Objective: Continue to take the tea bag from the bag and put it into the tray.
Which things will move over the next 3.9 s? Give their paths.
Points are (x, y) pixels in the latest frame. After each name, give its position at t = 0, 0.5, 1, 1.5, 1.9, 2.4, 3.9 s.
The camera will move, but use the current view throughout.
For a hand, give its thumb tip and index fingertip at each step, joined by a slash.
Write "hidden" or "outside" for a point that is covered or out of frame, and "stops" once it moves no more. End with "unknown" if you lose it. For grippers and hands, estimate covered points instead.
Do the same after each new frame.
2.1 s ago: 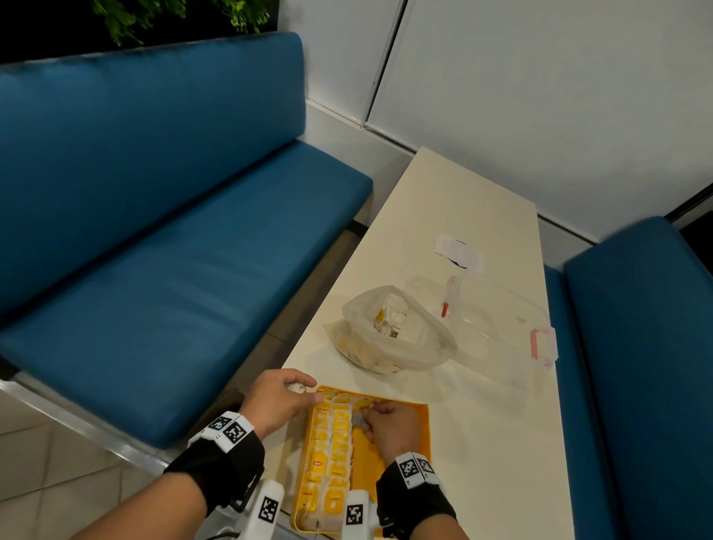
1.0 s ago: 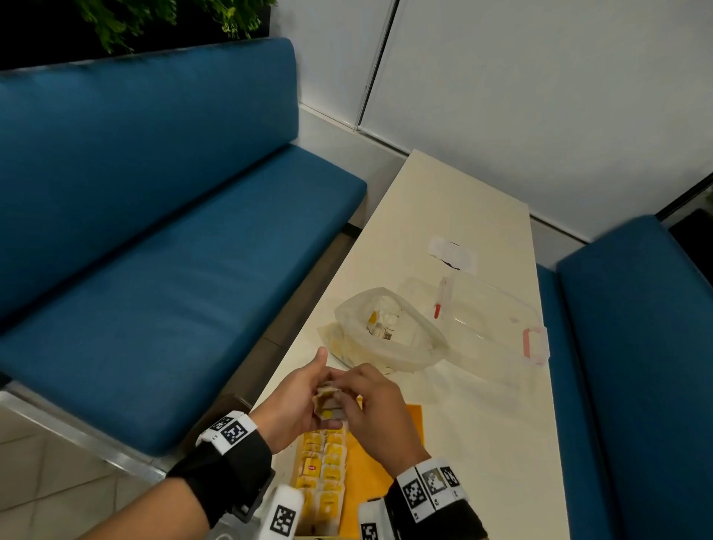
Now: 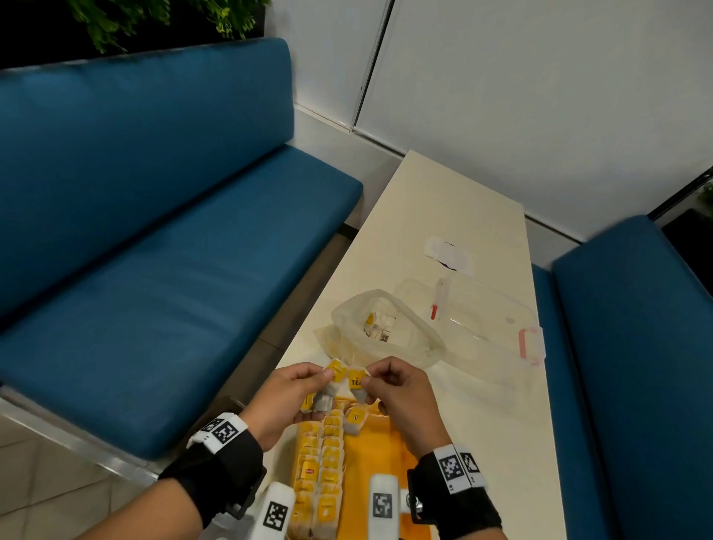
small bunch of yellow-tagged tea bags: (328, 389) (319, 373) (323, 379) (322, 379) (324, 380) (337, 401) (301, 374)
yellow-tagged tea bag: (359, 382) (371, 411) (359, 434) (356, 428) (352, 427) (353, 419) (353, 419)
yellow-tagged tea bag: hidden hidden hidden hidden hidden (352, 378) (363, 439)
left hand: (333, 371)/(337, 381) (321, 357)/(325, 366) (324, 367)/(328, 378) (325, 368)/(329, 378) (325, 370)/(331, 381) (345, 378)/(351, 384) (321, 382)/(319, 365)
right hand: (364, 380)/(365, 377) (379, 413)/(377, 410) (367, 431)/(367, 428) (361, 419)/(359, 424) (355, 423)/(351, 433) (355, 382)/(356, 373) (371, 437)/(371, 438)

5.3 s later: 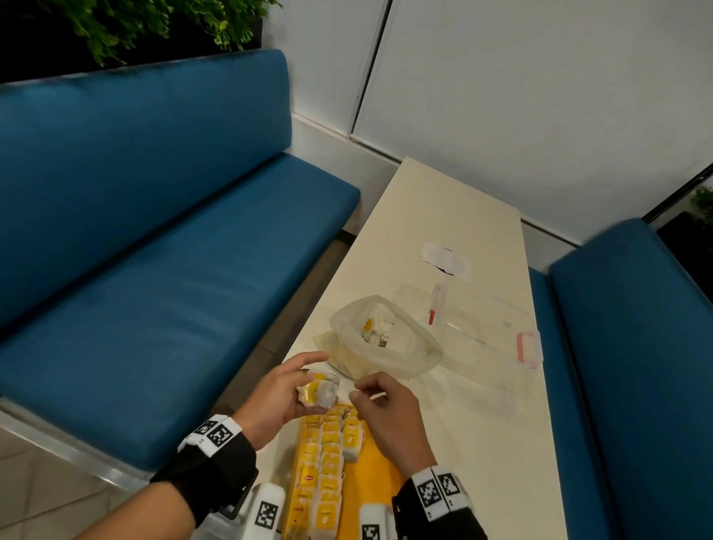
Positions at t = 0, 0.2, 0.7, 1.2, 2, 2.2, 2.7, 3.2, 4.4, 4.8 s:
small bunch of yellow-tagged tea bags: (319, 392) (327, 404) (336, 404) (342, 387) (315, 377) (318, 380) (320, 387) (319, 386) (319, 388) (337, 396)
yellow-tagged tea bag: hidden hidden hidden (357, 385) (366, 410) (366, 416) (362, 453) (350, 455) stops
left hand: (310, 374)/(331, 358) (323, 362)/(346, 368) (339, 360)/(355, 384) (347, 390)/(358, 388) (323, 365)/(333, 366) (323, 368)/(335, 369) (320, 374)/(335, 376) (319, 373)/(334, 376) (323, 376)/(336, 377) (334, 395)/(347, 382)
right hand: (354, 393)/(355, 389) (332, 396)/(333, 378) (338, 401)/(343, 397) (356, 387)/(361, 375) (368, 407)/(372, 407) (374, 411)/(380, 411) (371, 452)/(372, 446) (356, 448)/(361, 445) (345, 466)/(357, 449) (352, 391)/(356, 386)

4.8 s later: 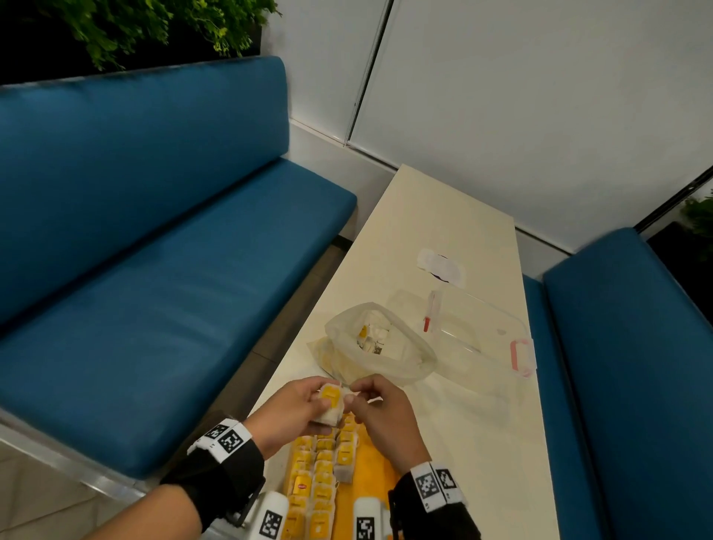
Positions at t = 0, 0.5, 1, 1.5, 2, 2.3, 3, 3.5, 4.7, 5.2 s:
small bunch of yellow-tagged tea bags: (331, 403) (339, 405) (333, 393) (326, 388) (322, 396) (332, 400) hidden hidden hidden hidden
yellow-tagged tea bag: hidden (344, 397) (351, 403) (346, 409) (351, 422) (363, 409) (367, 406) (368, 407) (345, 481) (346, 466)
yellow-tagged tea bag: hidden hidden hidden hidden hidden hidden (332, 370) (318, 371) (308, 377) (301, 367)
left hand: (328, 402)/(342, 389) (340, 401)/(351, 389) (340, 408)/(344, 382) (333, 393)/(343, 384) (322, 397)/(335, 394) (334, 404)/(340, 390) (333, 369)/(339, 367) (315, 374)/(323, 355) (310, 406)/(317, 376) (301, 385)/(314, 370)
right hand: (346, 399)/(350, 393) (348, 402)/(347, 389) (357, 406)/(356, 399) (355, 411)/(354, 399) (359, 420)/(357, 414) (368, 405)/(365, 403) (365, 390)/(362, 393) (371, 399)/(378, 401) (348, 475)/(354, 463) (356, 444)/(365, 440)

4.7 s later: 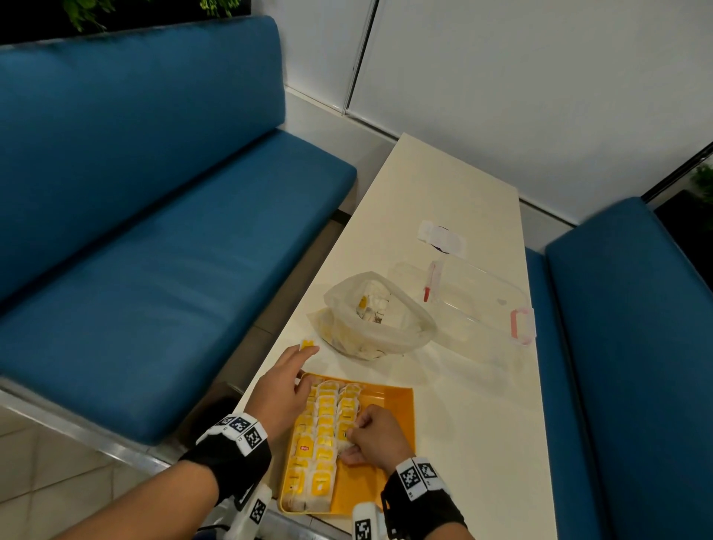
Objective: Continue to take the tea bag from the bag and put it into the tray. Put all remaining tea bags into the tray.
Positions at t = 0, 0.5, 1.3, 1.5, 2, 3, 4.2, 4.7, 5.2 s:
translucent plastic bag: (375, 316) (375, 316) (375, 316) (375, 316) (375, 316) (381, 315) (365, 331) stops
yellow-tagged tea bag: (346, 444) (348, 429) stops
yellow-tagged tea bag: (308, 346) (301, 336) (347, 365) (360, 398) (349, 453) (350, 444) stops
left hand: (310, 374)/(317, 345) (301, 354)/(313, 339) (341, 371)/(343, 344) (313, 366)/(314, 351) (307, 376)/(311, 373) (346, 326)/(375, 310) unknown
right hand: (349, 439)/(355, 427) (357, 410)/(365, 405) (353, 367)/(352, 369) (369, 395)/(370, 395) (354, 449)/(355, 446) (411, 316)/(424, 321) (402, 336)/(398, 337) stops

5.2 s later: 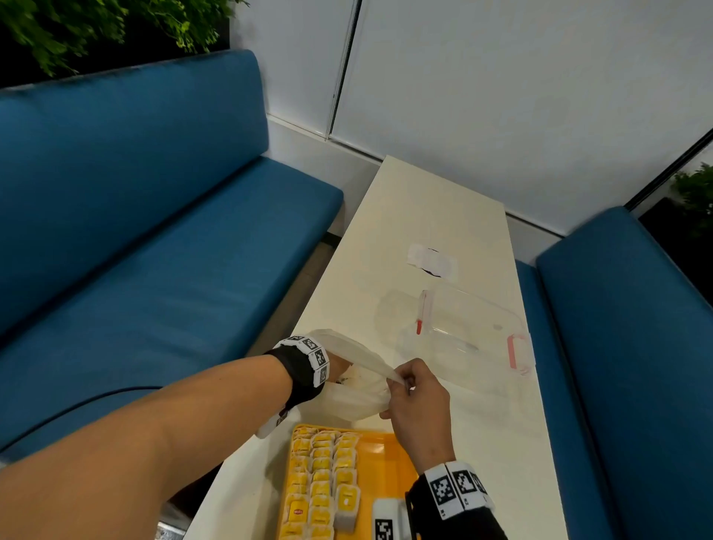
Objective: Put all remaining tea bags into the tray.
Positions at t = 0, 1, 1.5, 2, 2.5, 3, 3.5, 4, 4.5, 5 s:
translucent plastic bag: (352, 374) (367, 368) (352, 364) stops
small bunch of yellow-tagged tea bags: hidden (329, 347) (305, 424) (305, 433) (307, 440) (307, 445) (294, 432) (298, 429) (305, 438) (308, 439)
yellow-tagged tea bag: hidden hidden hidden hidden hidden (322, 442) (337, 465) (358, 491) (346, 530) (343, 530)
left hand: (342, 365)/(336, 361) (338, 349)/(347, 333) (315, 394)/(336, 392) (309, 409)/(321, 404) (310, 422)/(323, 415) (315, 429)/(323, 422) (294, 423)/(301, 415) (299, 420)/(307, 416) (307, 429)/(317, 425) (307, 427)/(317, 423)
right hand: (396, 380)/(394, 383) (400, 374)/(416, 359) (322, 432)/(314, 409) (310, 446)/(312, 440) (327, 435)/(321, 429) (324, 439)/(330, 428) (350, 462)/(358, 462) (371, 477)/(374, 475) (356, 513)/(355, 511) (353, 516)/(357, 510)

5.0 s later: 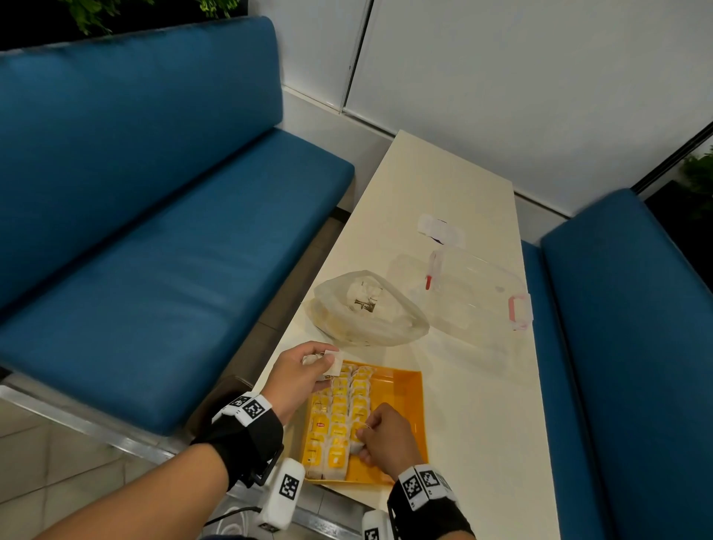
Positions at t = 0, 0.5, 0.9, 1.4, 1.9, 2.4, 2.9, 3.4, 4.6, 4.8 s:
small bunch of yellow-tagged tea bags: (330, 364) (330, 363) (340, 366) (342, 367) (340, 370) (330, 363) (347, 359) (344, 358) (331, 357) (330, 356)
yellow-tagged tea bag: hidden hidden hidden hidden hidden hidden (368, 361) (371, 360) (356, 460) (355, 458)
left hand: (330, 355)/(338, 352) (330, 353)/(340, 350) (337, 349)/(351, 350) (344, 345)/(358, 350) (346, 351)/(357, 353) (343, 347)/(340, 347) (369, 368)/(367, 362) (368, 364)/(359, 362) (346, 362)/(352, 353) (346, 362)/(353, 350)
right hand: (365, 434)/(370, 428) (360, 432)/(365, 426) (363, 382)/(365, 373) (351, 367)/(360, 354) (356, 367)/(359, 358) (386, 369)/(372, 364) (376, 356)/(371, 350) (378, 357)/(377, 363) (364, 452)/(368, 441) (363, 453)/(367, 440)

